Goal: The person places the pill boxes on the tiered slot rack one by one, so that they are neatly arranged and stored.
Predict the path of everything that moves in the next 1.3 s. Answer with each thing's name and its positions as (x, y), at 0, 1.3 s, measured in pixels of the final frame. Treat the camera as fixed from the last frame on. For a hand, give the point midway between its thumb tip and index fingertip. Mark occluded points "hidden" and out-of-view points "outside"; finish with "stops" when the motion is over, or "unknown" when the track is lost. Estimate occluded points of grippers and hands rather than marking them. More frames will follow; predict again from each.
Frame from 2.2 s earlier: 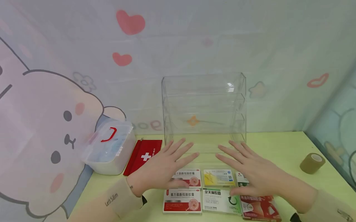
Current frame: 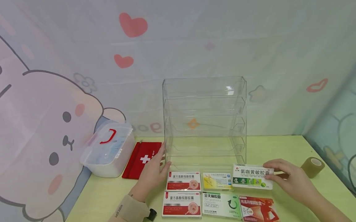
white pill box with green picture strip: (253, 177) (208, 105)
right hand: (257, 169) (218, 106)

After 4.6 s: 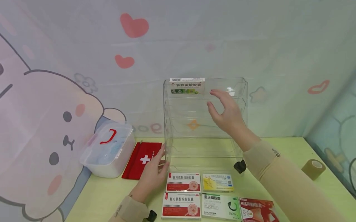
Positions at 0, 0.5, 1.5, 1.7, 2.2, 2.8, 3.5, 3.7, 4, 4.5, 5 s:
red pill box: (259, 210) (259, 210) (259, 210) (259, 210) (259, 210) (260, 209) (260, 208) (260, 208) (259, 201) (249, 174) (237, 150)
right hand: (206, 99) (220, 122) (238, 170) (240, 180) (248, 193) (251, 203) (253, 196) (254, 194) (253, 186) (246, 164) (235, 142)

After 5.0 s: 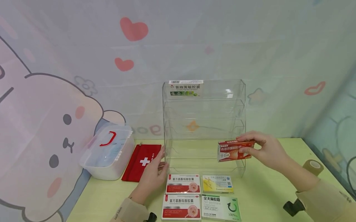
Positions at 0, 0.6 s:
red pill box: (236, 150) (232, 112)
right hand: (233, 143) (231, 109)

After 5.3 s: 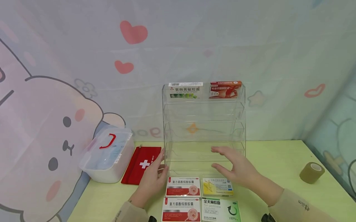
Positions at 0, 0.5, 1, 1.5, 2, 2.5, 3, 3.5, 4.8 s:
yellow and white pill box: (217, 186) (217, 186) (217, 186) (217, 186) (217, 188) (217, 189) (218, 190) (219, 183) (209, 130)
right hand: (209, 154) (208, 174) (213, 178) (216, 186) (217, 187) (218, 184) (219, 182) (222, 175) (214, 129)

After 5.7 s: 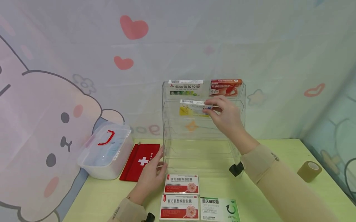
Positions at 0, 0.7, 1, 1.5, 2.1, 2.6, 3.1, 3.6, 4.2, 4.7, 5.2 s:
yellow and white pill box: (195, 108) (191, 106) (188, 107) (185, 110) stops
right hand: (201, 108) (195, 106) (193, 106) (191, 108) (194, 108) (198, 122) (208, 153) (212, 184) (215, 195) (216, 200) (216, 201)

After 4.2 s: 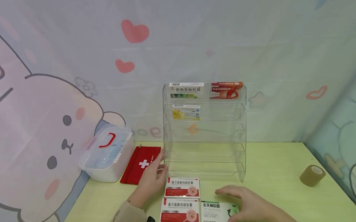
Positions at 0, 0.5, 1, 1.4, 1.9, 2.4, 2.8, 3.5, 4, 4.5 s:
white and green pill box with circular arrow: (220, 212) (220, 212) (219, 213) (219, 212) (222, 210) (224, 192) (229, 168) (233, 131) (236, 110) (228, 100)
right hand: (216, 199) (217, 204) (217, 205) (218, 204) (222, 200) (227, 183) (233, 163) (238, 130) (242, 111) (233, 100)

